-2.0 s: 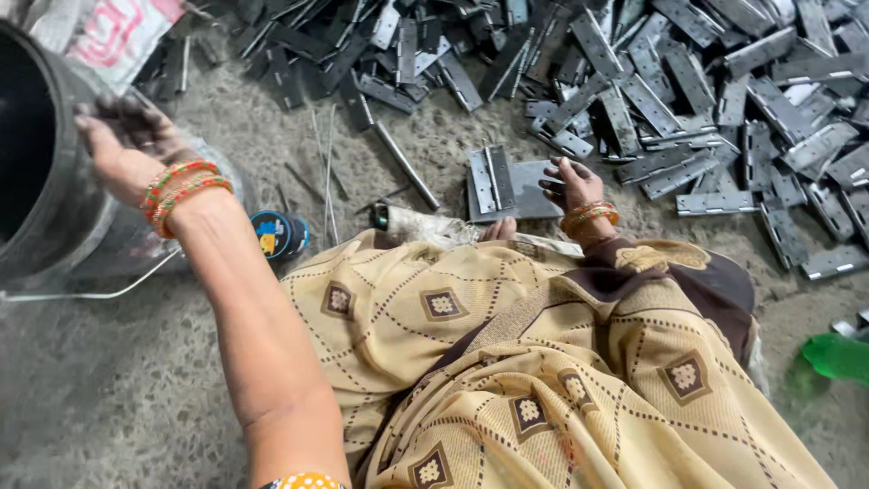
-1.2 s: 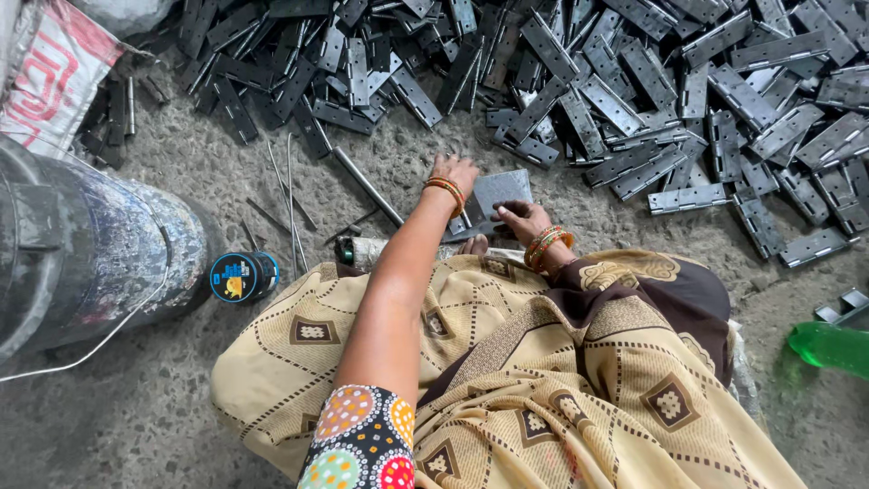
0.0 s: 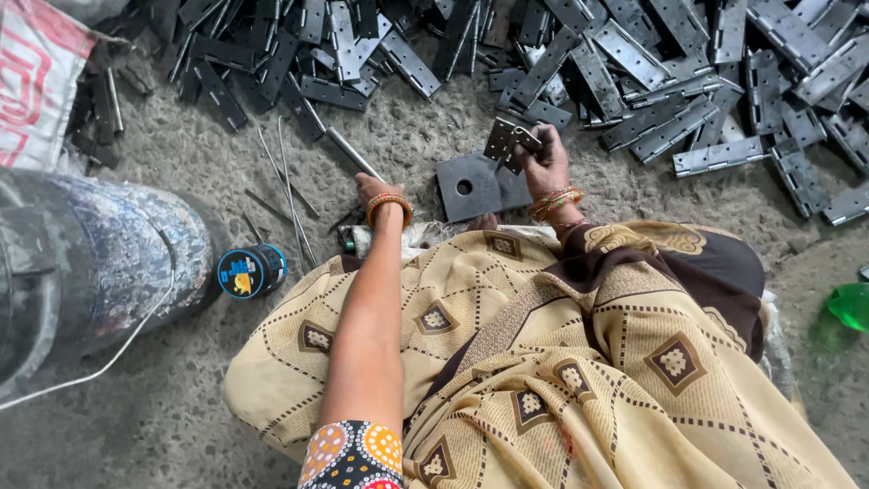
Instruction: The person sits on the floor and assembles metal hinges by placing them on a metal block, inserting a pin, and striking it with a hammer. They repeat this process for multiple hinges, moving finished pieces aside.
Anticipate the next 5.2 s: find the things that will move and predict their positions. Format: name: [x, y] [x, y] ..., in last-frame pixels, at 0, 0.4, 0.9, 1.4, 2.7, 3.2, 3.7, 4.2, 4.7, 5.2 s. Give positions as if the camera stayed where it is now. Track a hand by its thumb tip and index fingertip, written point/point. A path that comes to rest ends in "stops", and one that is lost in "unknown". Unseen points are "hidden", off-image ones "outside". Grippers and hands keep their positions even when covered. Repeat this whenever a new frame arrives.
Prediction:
steel striking rod: [356, 156] [357, 153] [78, 206] [479, 114] [384, 116] [382, 130] stops
steel hinge: [511, 143] [512, 149] [508, 148] [500, 161] [486, 148] [464, 168] outside hidden hidden hidden
steel hinge: [410, 64] [410, 64] [410, 64] [410, 64] [410, 64] [410, 64] [410, 64] [393, 62] [386, 65] [370, 119]
left hand: [399, 186]/[370, 182] [376, 154]/[382, 167] [150, 243]/[192, 143] [461, 163]/[462, 152] [401, 148]/[397, 148] [437, 156]/[439, 152] outside [416, 86]/[395, 85] [399, 80]/[376, 75] [373, 133]/[353, 121]
right hand: [516, 146]/[529, 138] [509, 156]/[506, 136] [505, 153]/[501, 134] [501, 163]/[494, 141] [510, 144]/[511, 141] [517, 137]/[493, 148] [585, 112]/[568, 103] [533, 120]/[524, 119] [518, 116]/[510, 118] [509, 114]/[500, 113]

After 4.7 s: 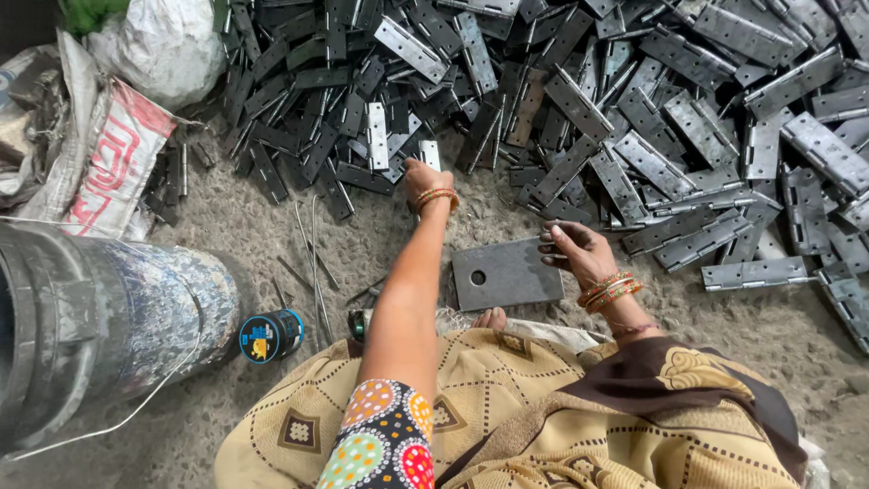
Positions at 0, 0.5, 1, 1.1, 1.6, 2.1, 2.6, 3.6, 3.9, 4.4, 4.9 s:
steel striking rod: [417, 235] [417, 235] [417, 235] [417, 235] [417, 235] [417, 235] [417, 235] [419, 222] [429, 217] [235, 432] [525, 267]
steel hinge: [429, 158] [409, 208] [430, 194] [386, 139] [477, 244] [544, 242] [545, 246] [542, 263] [544, 259] [533, 254] [531, 269]
left hand: [441, 170]/[419, 164] [410, 218]/[392, 205] [440, 198]/[433, 182] [406, 191]/[391, 163] [475, 273]/[463, 266] [533, 266]/[524, 261] [523, 269]/[518, 263] [433, 254]/[417, 247] [428, 231]/[428, 247] [372, 312]/[373, 273] [491, 290]/[476, 295]
right hand: [557, 228]/[549, 224] [548, 226]/[539, 219] [550, 238]/[542, 231] [552, 243]/[546, 236] [539, 251]/[535, 245] [542, 238]/[545, 230] [542, 247]/[537, 237] [545, 280]/[563, 254] [558, 274]/[570, 263] [544, 272]/[555, 260] [542, 285]/[558, 264]

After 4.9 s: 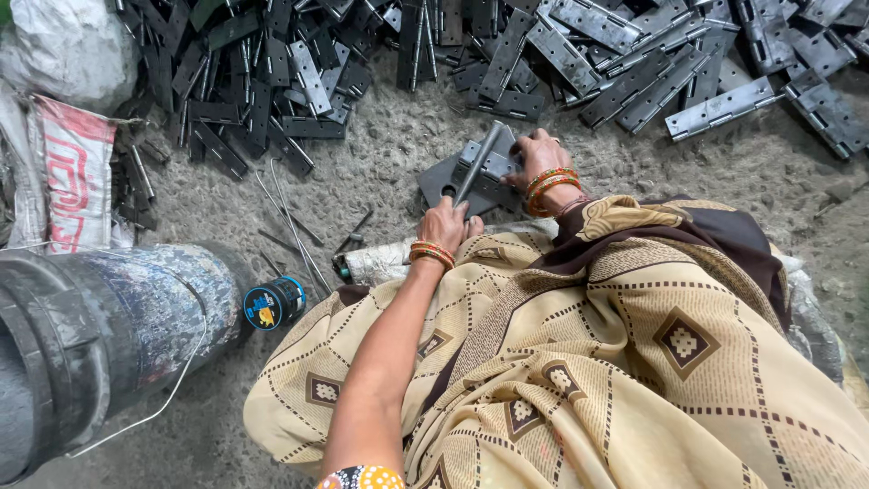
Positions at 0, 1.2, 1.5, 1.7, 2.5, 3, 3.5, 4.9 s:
steel striking rod: [477, 164] [410, 163] [412, 163] [414, 131] [464, 127] [321, 124] [440, 133] [385, 168]
steel hinge: [486, 166] [507, 164] [493, 138] [483, 147] [483, 150] [476, 146] [492, 151] [467, 165]
left hand: [462, 202]/[452, 212] [408, 189]/[398, 203] [413, 192]/[402, 203] [408, 172]/[409, 182] [444, 171]/[443, 168] [410, 198]/[410, 183] [434, 182]/[439, 187] [470, 176]/[468, 163]
right hand: [507, 181]/[516, 155] [509, 179]/[515, 161] [493, 148]/[496, 129] [489, 155]/[482, 138] [488, 156]/[481, 139] [490, 156]/[480, 135] [509, 153]/[508, 141] [475, 160]/[481, 153]

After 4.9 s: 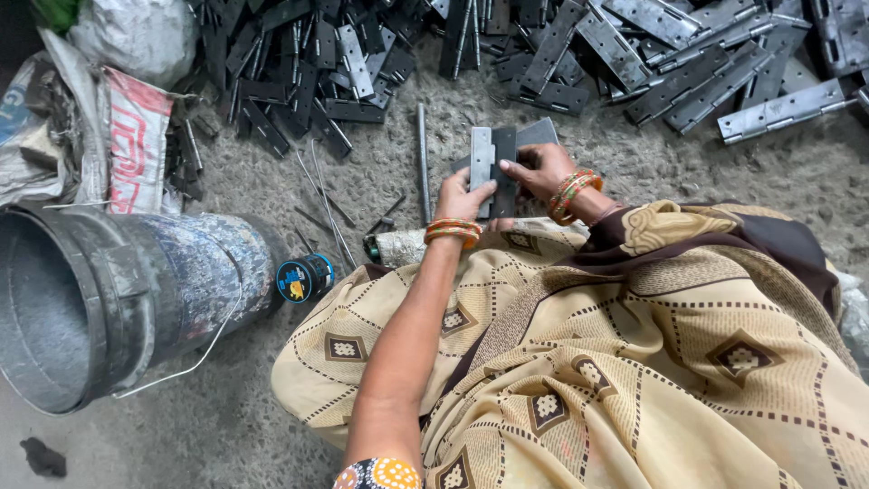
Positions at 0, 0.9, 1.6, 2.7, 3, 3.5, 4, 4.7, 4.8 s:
steel hinge: [354, 61] [335, 76] [364, 126] [516, 142] [507, 146] [514, 140] [520, 138] [513, 160] [512, 162]
steel hinge: [379, 53] [379, 53] [379, 53] [379, 53] [379, 53] [357, 65] [358, 105] [201, 83] [313, 120]
left hand: [495, 181]/[494, 168] [359, 106]/[336, 97] [376, 141]/[382, 145] [519, 171]/[504, 165] [497, 152]/[493, 153] [372, 107]/[350, 94] [387, 133]/[377, 134] [291, 118]/[244, 115] [361, 136]/[332, 129]
right hand: [502, 165]/[509, 157] [523, 131]/[518, 131] [510, 131]/[504, 130] [519, 144]/[526, 151] [524, 138]/[524, 141] [516, 150]/[524, 144] [526, 143]/[529, 143] [517, 163]/[524, 150] [521, 165]/[526, 151]

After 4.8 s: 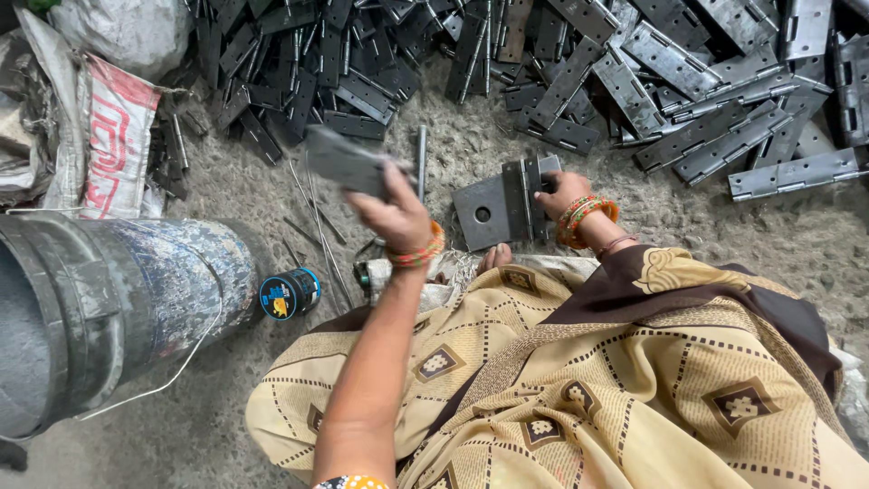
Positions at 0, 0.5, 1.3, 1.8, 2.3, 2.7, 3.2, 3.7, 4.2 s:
steel striking rod: [421, 170] [421, 170] [421, 170] [421, 170] [421, 170] [421, 181] [419, 172] [214, 247] [553, 191]
steel hinge: [531, 197] [534, 206] [534, 206] [514, 195] [494, 195] [490, 206] stops
steel hinge: [350, 163] [491, 183] [522, 163] [531, 141] [581, 159] [553, 183] [550, 183] [557, 182] [563, 169]
left hand: [387, 167]/[359, 158] [493, 209]/[483, 203] [504, 193]/[503, 188] [503, 193]/[501, 182] [508, 238]/[517, 213] [443, 217]/[424, 203] [424, 203]/[416, 206] [369, 207]/[373, 184] [520, 215]/[504, 219]
right hand: [535, 195]/[540, 180] [515, 174]/[522, 164] [517, 176]/[515, 167] [527, 143]/[536, 130] [568, 157]/[598, 132] [551, 197]/[569, 169] [569, 205]/[585, 190] [569, 201]/[582, 189] [565, 194]/[583, 186]

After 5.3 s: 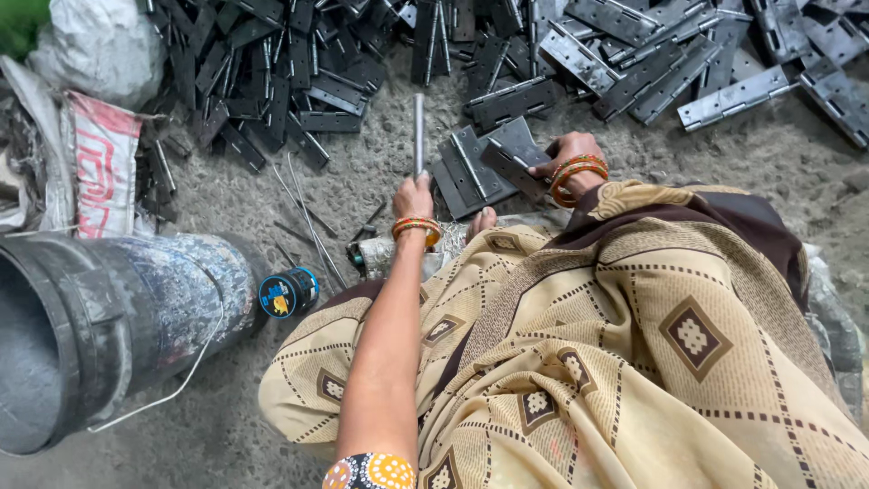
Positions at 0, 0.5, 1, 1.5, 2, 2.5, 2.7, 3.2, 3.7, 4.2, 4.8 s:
steel striking rod: [418, 139] [392, 166] [382, 167] stops
steel hinge: [513, 170] [484, 160] [463, 179] [461, 185] [461, 185] [461, 185] [461, 185] [461, 185] [502, 120] hidden hidden
shiny steel hinge: hidden hidden hidden [330, 150] [356, 153] [390, 167] [436, 160] [410, 171] [409, 151] [524, 150] [562, 95]
shiny steel hinge: hidden hidden hidden hidden [359, 140] [398, 161] [449, 155] [440, 144] stops
left hand: [423, 174]/[418, 190] [405, 200]/[397, 202] [369, 148]/[366, 155] [358, 108]/[343, 134] [373, 164]/[364, 165] [398, 177]/[393, 176] [448, 176]/[439, 169] [414, 180]/[408, 178] [418, 158]/[414, 156] [497, 167]/[500, 156] [524, 133]/[526, 113]
right hand: [531, 173]/[551, 154] [509, 161]/[515, 156] [504, 178]/[505, 168] [500, 172]/[499, 163] [494, 166]/[494, 157] [486, 163]/[487, 154] [486, 170]/[487, 160] [485, 174]/[489, 146] [502, 125]/[503, 111] outside outside

